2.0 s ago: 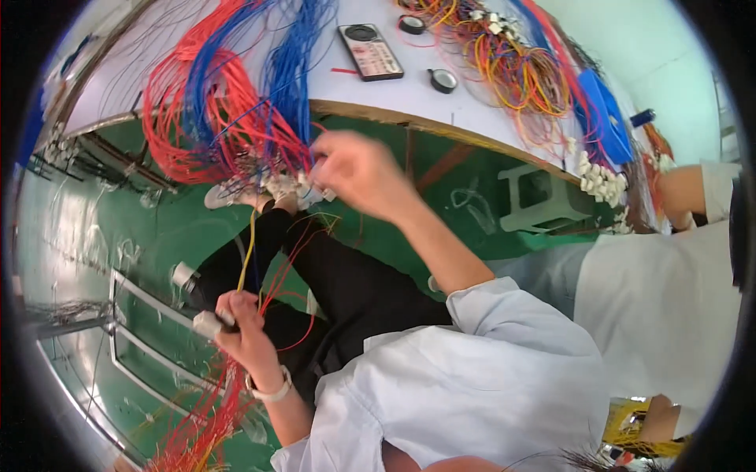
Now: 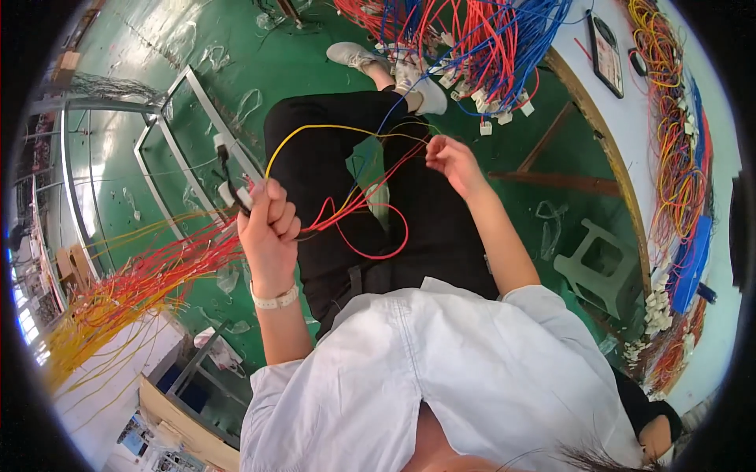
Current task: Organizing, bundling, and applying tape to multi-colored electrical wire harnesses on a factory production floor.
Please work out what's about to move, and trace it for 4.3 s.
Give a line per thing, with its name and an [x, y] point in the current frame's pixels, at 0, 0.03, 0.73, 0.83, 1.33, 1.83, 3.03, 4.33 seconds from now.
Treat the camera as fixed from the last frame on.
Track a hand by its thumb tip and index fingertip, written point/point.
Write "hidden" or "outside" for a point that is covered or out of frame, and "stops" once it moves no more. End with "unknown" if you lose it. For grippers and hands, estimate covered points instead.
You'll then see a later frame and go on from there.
multi-colored wire harness with white connectors: [289, 212] [289, 209] [258, 178] [247, 168] [270, 160] [272, 130] [283, 229] [288, 207]
black electrical tape roll: hidden hidden hidden hidden [310, 139] [349, 97] [350, 217] [307, 208]
left hand: [260, 181]/[274, 195] [255, 184]/[269, 197] [231, 162]/[241, 167] [231, 163]/[240, 168] [253, 162]/[271, 170] [269, 131]/[274, 137] [276, 210]/[291, 222] [310, 198]/[317, 201]
right hand: [440, 150]/[432, 142] [436, 154]/[428, 146] [315, 117]/[323, 125] [291, 105]/[304, 112] [314, 145]/[311, 139] [348, 101]/[357, 100] [365, 201]/[349, 195] [342, 228]/[305, 176]

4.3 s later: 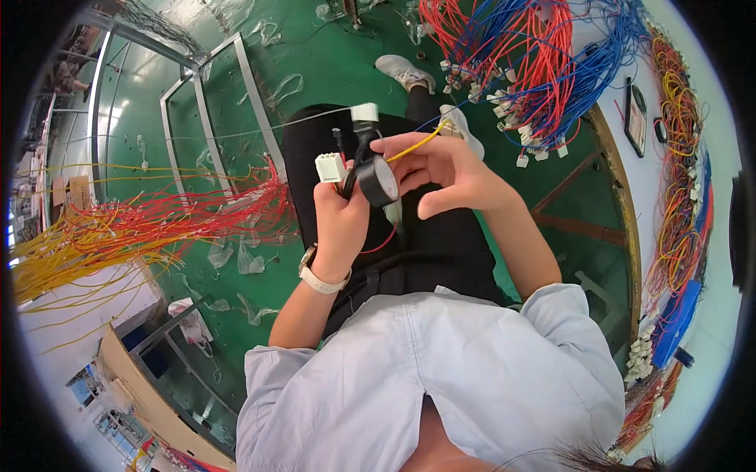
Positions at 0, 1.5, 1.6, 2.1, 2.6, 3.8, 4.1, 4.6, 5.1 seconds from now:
multi-colored wire harness with white connectors: [352, 177] [423, 168] [418, 174] [417, 174] [416, 175] [398, 169] [395, 168] [442, 214] [433, 191]
left hand: [370, 177]/[376, 181] [401, 165]/[408, 161] [400, 164]/[410, 162] [379, 157]/[375, 163] [408, 169]/[409, 178] [430, 196]/[428, 188] [369, 127]/[379, 134] [423, 172]/[426, 182] [405, 164]/[412, 167]
right hand: [410, 206]/[380, 152] [422, 167]/[418, 157] [429, 185]/[427, 186] [664, 244]/[651, 249] [533, 176]/[557, 144] [295, 172]/[270, 204] [486, 154]/[489, 162] [505, 193]/[524, 180] [382, 211]/[382, 208]

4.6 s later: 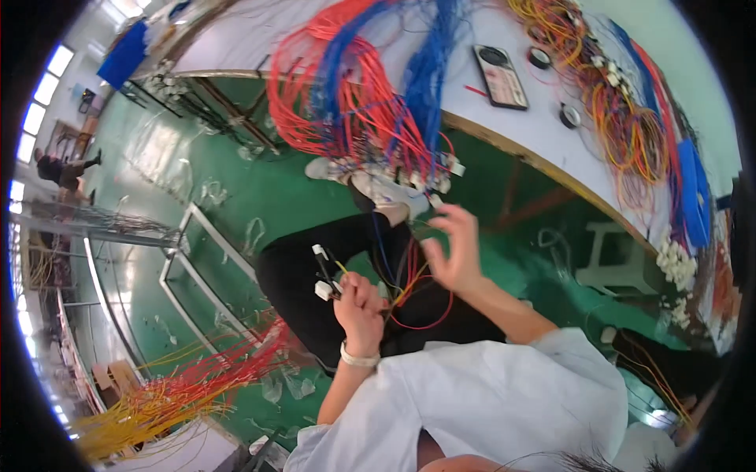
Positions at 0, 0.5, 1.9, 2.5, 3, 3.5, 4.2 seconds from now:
multi-colored wire harness with white connectors: [380, 297] [377, 277] [317, 325] [331, 345] [212, 287] [204, 180] [211, 184]
left hand: [348, 276]/[353, 282] [345, 270]/[350, 270] [268, 311]/[279, 319] [230, 366]/[242, 344] [89, 336]/[86, 329] unknown
right hand: [423, 249]/[430, 229] [333, 321]/[334, 318] [330, 336]/[331, 325] [422, 281]/[423, 274] [344, 259]/[338, 247] [244, 250]/[218, 188] [316, 141]/[325, 162]

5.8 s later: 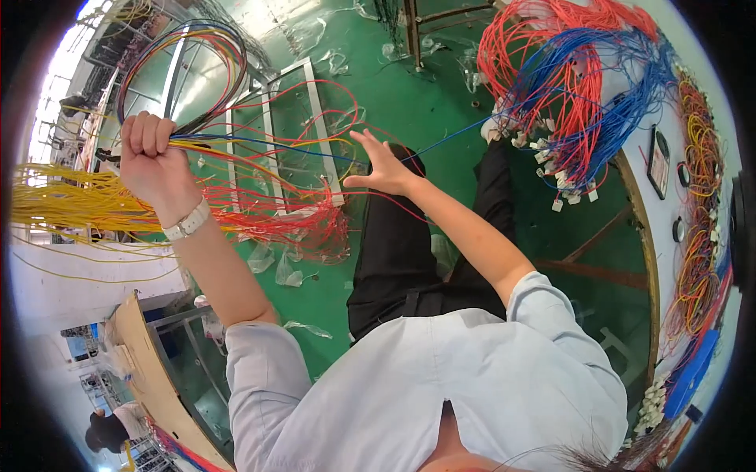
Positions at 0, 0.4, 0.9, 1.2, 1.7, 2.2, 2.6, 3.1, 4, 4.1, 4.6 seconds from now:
multi-colored wire harness with white connectors: [201, 118] [206, 87] [212, 73] [204, 60] [191, 74] [396, 101] [418, 127] [325, 136] [389, 116] [405, 107] [411, 105]
left hand: [131, 123]/[132, 147] [134, 84]/[133, 107] [118, 59]/[112, 87] [101, 45]/[92, 75] [100, 50]/[93, 68] [368, 100]/[382, 110] [412, 111]/[425, 112] [250, 115]/[253, 124] [329, 95]/[340, 98] [347, 106]/[360, 107] [368, 92]/[379, 95]
right hand: [346, 186]/[355, 132] [318, 248]/[297, 244] [336, 148]/[338, 93] [342, 104]/[356, 84] [354, 112]/[364, 115] [417, 102]/[412, 107] [427, 113]/[424, 117] [480, 143]/[489, 134] [388, 144]/[389, 143] [399, 125]/[418, 89] [407, 170]/[409, 152]

